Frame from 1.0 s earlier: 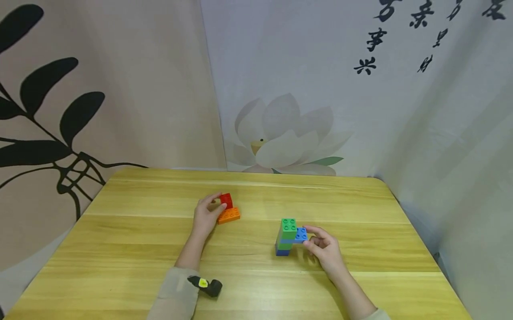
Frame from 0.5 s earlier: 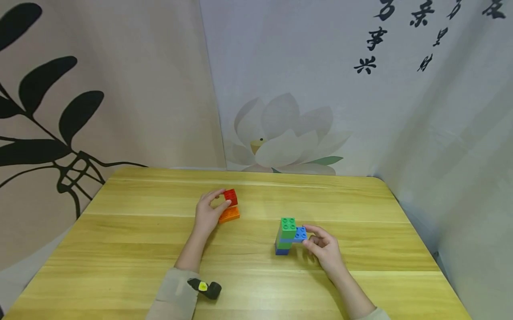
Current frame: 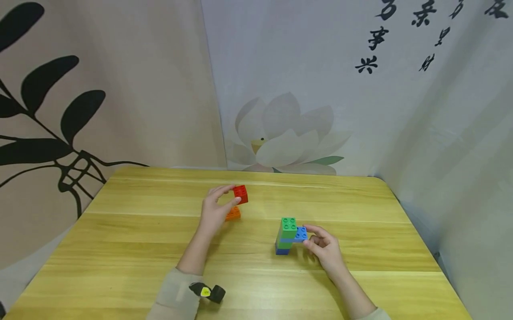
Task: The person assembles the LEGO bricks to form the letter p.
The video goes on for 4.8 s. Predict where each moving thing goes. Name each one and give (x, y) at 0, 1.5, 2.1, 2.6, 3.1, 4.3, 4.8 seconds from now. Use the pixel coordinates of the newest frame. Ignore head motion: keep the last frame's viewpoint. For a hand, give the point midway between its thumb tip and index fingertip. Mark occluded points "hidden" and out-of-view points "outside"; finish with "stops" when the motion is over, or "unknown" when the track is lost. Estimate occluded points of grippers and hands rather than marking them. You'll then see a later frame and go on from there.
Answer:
red square LEGO brick: (240, 195) (286, 207) (302, 212) (307, 218) (308, 223) (309, 227) (310, 230)
left hand: (234, 191) (279, 204) (295, 209) (301, 214) (303, 218) (303, 224) (305, 228)

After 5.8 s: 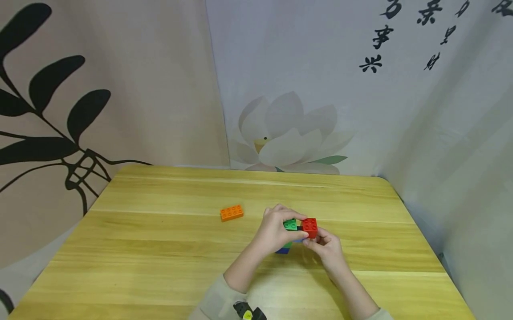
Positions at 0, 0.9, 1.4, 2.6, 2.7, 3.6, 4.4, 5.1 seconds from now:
left hand: (303, 226) (302, 226) (302, 226) (279, 211) (276, 210) (241, 208) (224, 210) (221, 214)

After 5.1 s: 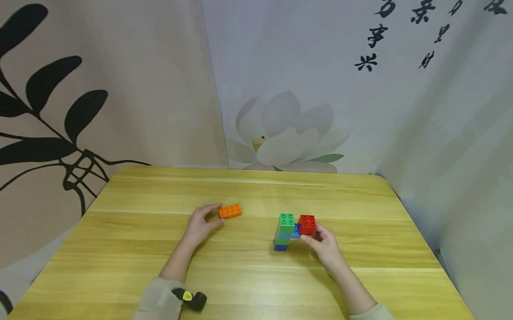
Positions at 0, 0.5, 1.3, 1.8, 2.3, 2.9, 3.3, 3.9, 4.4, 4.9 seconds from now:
orange flat LEGO brick: (230, 212) (231, 211) (229, 211) (233, 208) (241, 206) (254, 206) (264, 208) (279, 209) (291, 212) (297, 214)
left hand: (219, 213) (221, 212) (220, 211) (223, 209) (230, 206) (244, 207) (254, 208) (270, 209) (282, 211) (289, 213)

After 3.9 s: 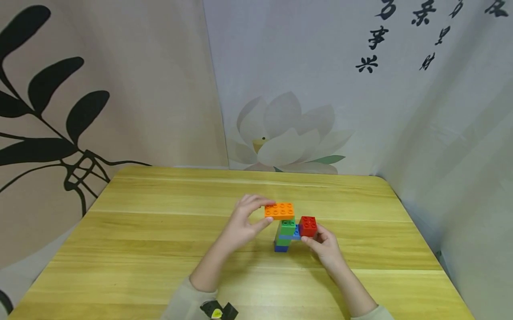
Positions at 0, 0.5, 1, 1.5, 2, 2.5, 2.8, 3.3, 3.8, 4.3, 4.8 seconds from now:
orange flat LEGO brick: (280, 211) (292, 213) (298, 216) stops
left hand: (270, 210) (282, 212) (289, 215) (289, 215) (288, 217) (291, 221) stops

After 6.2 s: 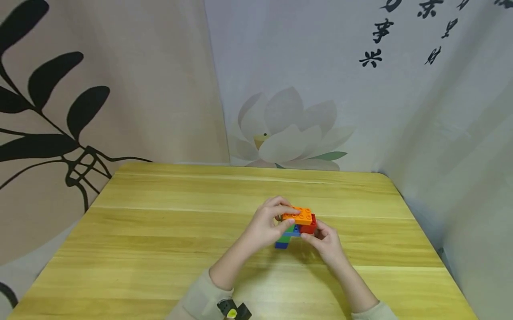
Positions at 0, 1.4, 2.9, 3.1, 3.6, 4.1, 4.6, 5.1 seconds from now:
red square LEGO brick: (309, 227) (308, 227) (307, 224) (303, 222) (297, 219) (293, 214) (290, 213) (288, 215)
orange flat LEGO brick: (298, 217) (297, 216) (293, 212) (291, 208) (284, 206) (281, 203) stops
green and blue LEGO stack: (287, 235) (286, 234) (283, 235) (281, 236) (277, 237) (275, 232) stops
left hand: (292, 217) (291, 217) (280, 210) (278, 207) (272, 204) (269, 204) stops
right hand: (296, 226) (296, 226) (299, 223) (299, 221) (291, 221) (288, 217) (285, 216) (284, 217)

